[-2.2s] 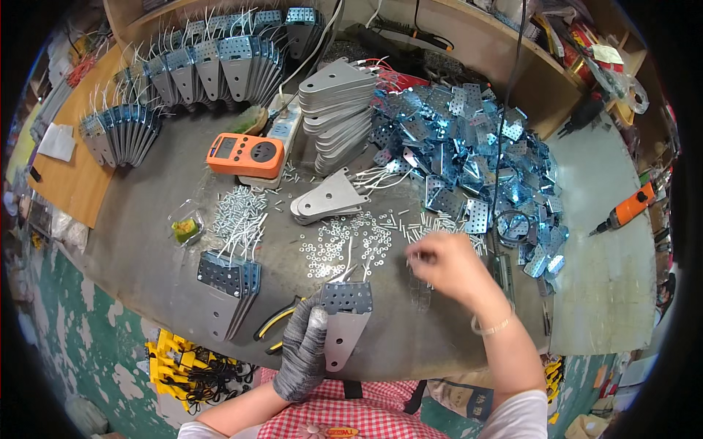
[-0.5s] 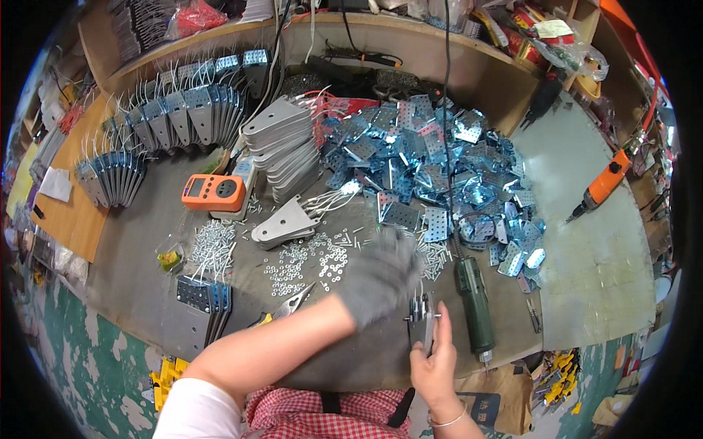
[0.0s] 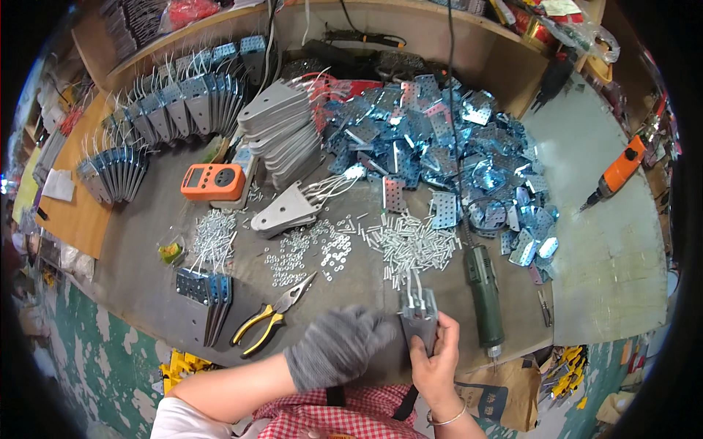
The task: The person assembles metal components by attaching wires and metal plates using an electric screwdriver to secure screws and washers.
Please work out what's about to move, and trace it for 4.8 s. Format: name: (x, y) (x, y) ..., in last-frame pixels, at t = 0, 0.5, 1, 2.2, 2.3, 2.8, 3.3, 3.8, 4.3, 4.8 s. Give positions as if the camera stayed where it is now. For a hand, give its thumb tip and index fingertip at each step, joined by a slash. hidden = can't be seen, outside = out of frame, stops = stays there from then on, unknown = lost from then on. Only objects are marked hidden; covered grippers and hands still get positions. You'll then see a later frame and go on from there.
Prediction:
triangular metal plate with white wires: (421, 330) (383, 350) (376, 352) (389, 341) (383, 345) (386, 343) (380, 344) stops
blue perforated metal bracket: (431, 302) hidden hidden (391, 312) (384, 314) (386, 311) (379, 312) stops
blue perforated metal bracket: (395, 256) (377, 323) (369, 321) (380, 315) (376, 316) (379, 313) (371, 312) stops
left hand: (372, 347)/(383, 324) (363, 326)/(361, 310) (354, 319)/(361, 296) (376, 343)/(372, 323) (373, 350)/(375, 330) (374, 345)/(393, 322) (368, 346)/(387, 327) (364, 347)/(385, 323) (361, 353)/(384, 336) (365, 352)/(384, 330)
right hand: (414, 339)/(432, 313) (385, 350)/(396, 319) (381, 357)/(381, 325) (377, 357)/(393, 322) (373, 362)/(391, 325) (482, 317)/(499, 274) (502, 292)/(497, 267) (493, 297)/(491, 272) stops

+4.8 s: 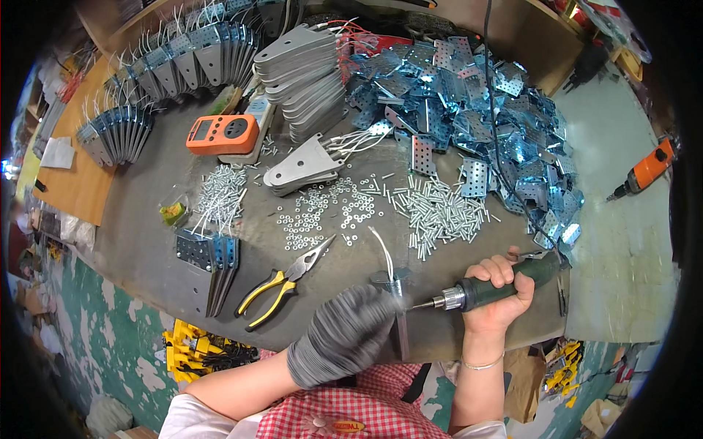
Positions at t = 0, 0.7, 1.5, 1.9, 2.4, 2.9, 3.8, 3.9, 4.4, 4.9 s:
dark green electric screwdriver: (507, 282) (501, 280) (508, 293) (506, 301) (507, 299) (525, 286) (524, 259) (524, 256) (523, 243) (523, 243)
triangular metal plate with white wires: (401, 323) (400, 296) (396, 293) (398, 293) (396, 296) (394, 297) (227, 290) (196, 279) (187, 279) (187, 279)
triangular metal plate with white wires: (301, 162) (301, 162) (301, 162) (301, 162) (301, 162) (301, 162) (301, 162) (301, 162) (301, 162) (331, 185)
blue perforated metal bracket: (399, 284) (402, 331) (395, 331) (399, 331) (400, 334) (398, 336) hidden hidden hidden hidden
blue perforated metal bracket: (389, 284) (393, 330) (387, 331) (392, 331) (395, 333) (339, 314) (240, 266) (201, 251) (182, 252) (182, 252)
blue perforated metal bracket: (473, 178) (473, 178) (473, 178) (473, 178) (473, 178) (473, 178) (473, 178) (471, 176) (393, 296) (407, 294)
left hand: (385, 328)/(410, 305) (383, 354)/(385, 333) (373, 328)/(367, 311) (383, 329)/(380, 316) (371, 349)/(396, 331) (377, 344)/(400, 325) (268, 308)/(241, 284) (233, 287)/(181, 259) (244, 302)/(179, 261) (323, 204)/(319, 153)
right hand: (522, 278)/(519, 251) (517, 274)/(517, 245) (522, 289)/(522, 265) (522, 299)/(519, 275) (521, 296)/(521, 272) (546, 279)/(533, 243) (493, 195)/(494, 188) (481, 198)/(482, 191) (407, 295)/(400, 278) (432, 297)/(435, 290)

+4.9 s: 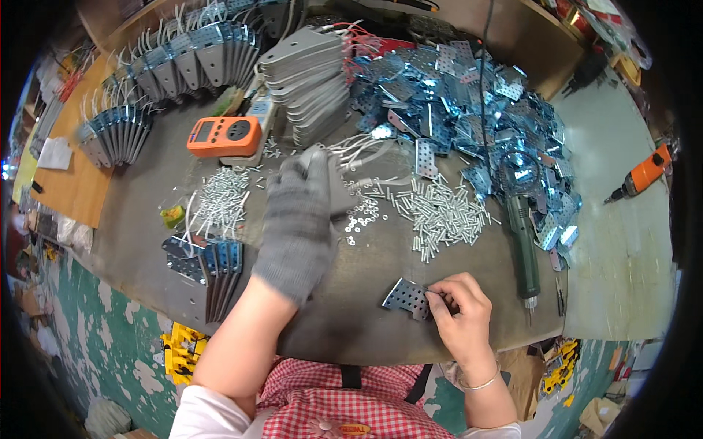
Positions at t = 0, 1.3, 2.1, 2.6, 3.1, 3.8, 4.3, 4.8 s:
triangular metal plate with white wires: (331, 189) (342, 319) (344, 314) (357, 322) (378, 338) (466, 300) (421, 303) (399, 323)
blue perforated metal bracket: (409, 297) (348, 281) (353, 276) (365, 281) (396, 298) (484, 273) (417, 275) (416, 276)
blue perforated metal bracket: (425, 158) (425, 158) (425, 158) (425, 158) (425, 158) (407, 237) (387, 304) (395, 289)
small silver screw: hidden hidden (405, 278) (387, 298) hidden hidden hidden hidden
left hand: (323, 209)/(319, 157) (313, 301)/(341, 284) (321, 294)/(336, 293) (331, 297)/(348, 303) (370, 312)/(376, 306) (432, 191)/(431, 167) (368, 305)/(369, 286) (373, 287)/(373, 271)
right hand: (433, 299)/(436, 292) (428, 252)/(429, 237) (420, 301)/(411, 290) (401, 306)/(399, 296) (391, 321)/(394, 306) (463, 308)/(483, 279) (413, 315)/(425, 287) (401, 330)/(407, 294)

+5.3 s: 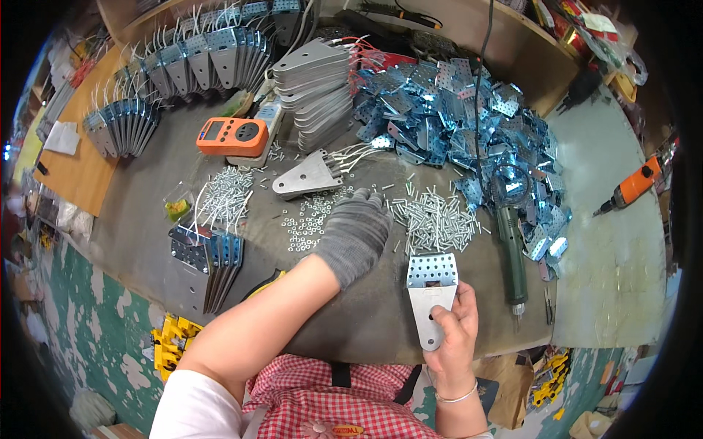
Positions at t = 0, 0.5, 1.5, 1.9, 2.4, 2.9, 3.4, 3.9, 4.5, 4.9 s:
dark green electric screwdriver: (512, 255) (512, 255) (498, 275) (498, 279) (501, 279) (507, 276) (495, 283) (484, 282) (470, 278) (487, 311)
triangular metal plate with white wires: (433, 306) (405, 307) (397, 311) (397, 312) (398, 311) (415, 307) (369, 306) (392, 310) (385, 305) (380, 304)
blue perforated metal bracket: (409, 278) (408, 279) (397, 275) (397, 276) hidden hidden hidden (400, 341) (382, 339) (375, 339)
blue perforated metal bracket: (432, 271) (401, 278) (390, 275) (390, 277) (398, 277) (404, 278) (347, 284) (385, 341) (375, 337) (368, 337)
left hand: (377, 229)/(376, 217) (394, 305)/(394, 284) (382, 309)/(409, 292) (382, 312)/(408, 293) (393, 312)/(415, 296) (407, 331)/(417, 291) (347, 298)/(328, 259) (368, 352)/(376, 335) (346, 272)/(343, 257) (359, 330)/(359, 321)
right hand: (435, 311)/(446, 279) (394, 322)/(412, 289) (512, 264)/(504, 246) (513, 269)/(509, 253) (512, 267)/(509, 251) (516, 265)/(514, 247) (511, 273)/(505, 253) (500, 275)/(497, 252) (483, 267)/(481, 245) (509, 304)/(507, 284)

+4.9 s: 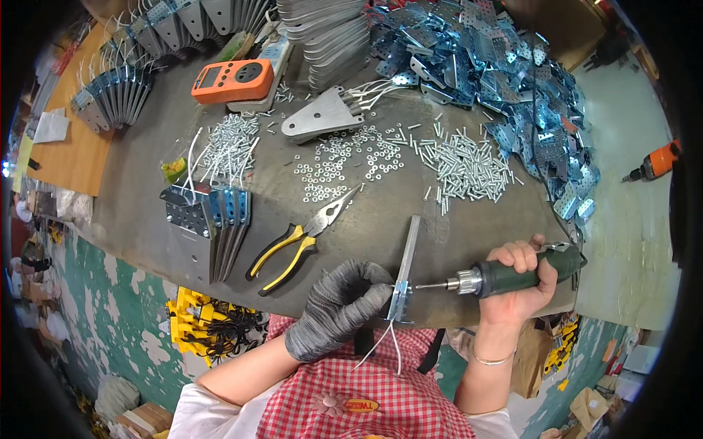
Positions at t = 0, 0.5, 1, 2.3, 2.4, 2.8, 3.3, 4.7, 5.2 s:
dark green electric screwdriver: (525, 271) (527, 276) (528, 268) (551, 213) stops
triangular metal plate with white wires: (408, 261) (412, 262) (412, 261) (169, 259) (176, 250) stops
triangular metal plate with white wires: (321, 115) (321, 115) (321, 115) (321, 115) (321, 115) (321, 115) (365, 224) (339, 263) (365, 268)
blue perforated metal bracket: (403, 302) (419, 306) (417, 304) hidden hidden hidden hidden hidden hidden
blue perforated metal bracket: (395, 301) (412, 306) (413, 304) (164, 227) (167, 222) stops
blue perforated metal bracket: (502, 137) (502, 137) (502, 137) hidden hidden (417, 232) (418, 237) (344, 216) (373, 221)
small silver screw: hidden hidden hidden hidden hidden hidden hidden (390, 209) (390, 240)
left hand: (385, 293)/(384, 282) (399, 300)/(399, 286) (391, 320)/(416, 300) (235, 258)/(132, 229) (233, 266)/(143, 238) (362, 199)/(378, 153) (371, 240)/(353, 184) (304, 237)/(327, 227) (336, 238)/(356, 239)
right hand: (546, 265)/(544, 241) (545, 270)/(546, 247) (543, 262)/(540, 239) (510, 178)/(520, 181) (483, 214)/(491, 213) (437, 228)/(444, 220) (440, 235)/(449, 225) (404, 211)/(399, 201) (407, 255)/(406, 239)

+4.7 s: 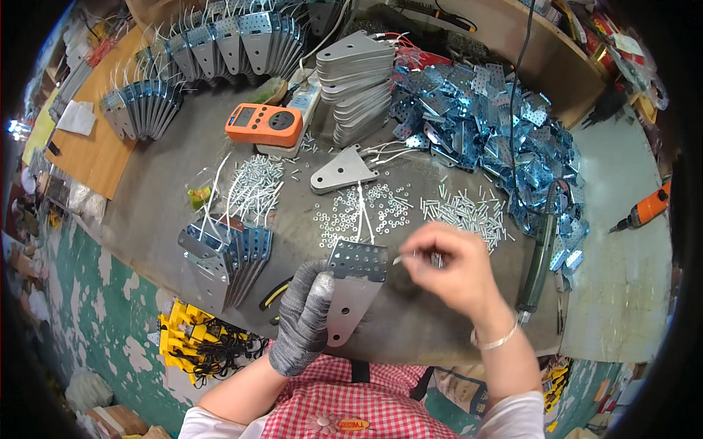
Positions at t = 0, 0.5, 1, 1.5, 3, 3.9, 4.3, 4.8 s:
triangular metal plate with white wires: (349, 301) (371, 307) (392, 326) (503, 300) (428, 325) (433, 323) (430, 314) (446, 307)
blue perforated metal bracket: (358, 261) (382, 268) (408, 281) (511, 277) hidden hidden hidden hidden
blue perforated metal bracket: hidden hidden hidden hidden (438, 288) (435, 285) (436, 278) (446, 273)
small silver screw: (398, 259) (396, 285) hidden hidden hidden hidden hidden hidden
left hand: (323, 276)/(341, 269) (349, 280)/(365, 282) (381, 297)/(386, 296) (481, 258)/(484, 226) (423, 286)/(424, 271) (413, 298)/(437, 263) (416, 288)/(437, 256) (410, 265)/(419, 242)
right hand: (409, 262)/(407, 253) (408, 299)/(409, 285) (400, 304)/(407, 291) (486, 314)/(515, 270) (431, 324)/(441, 293) (438, 323)/(444, 290) (436, 317)/(441, 283) (453, 311)/(460, 280)

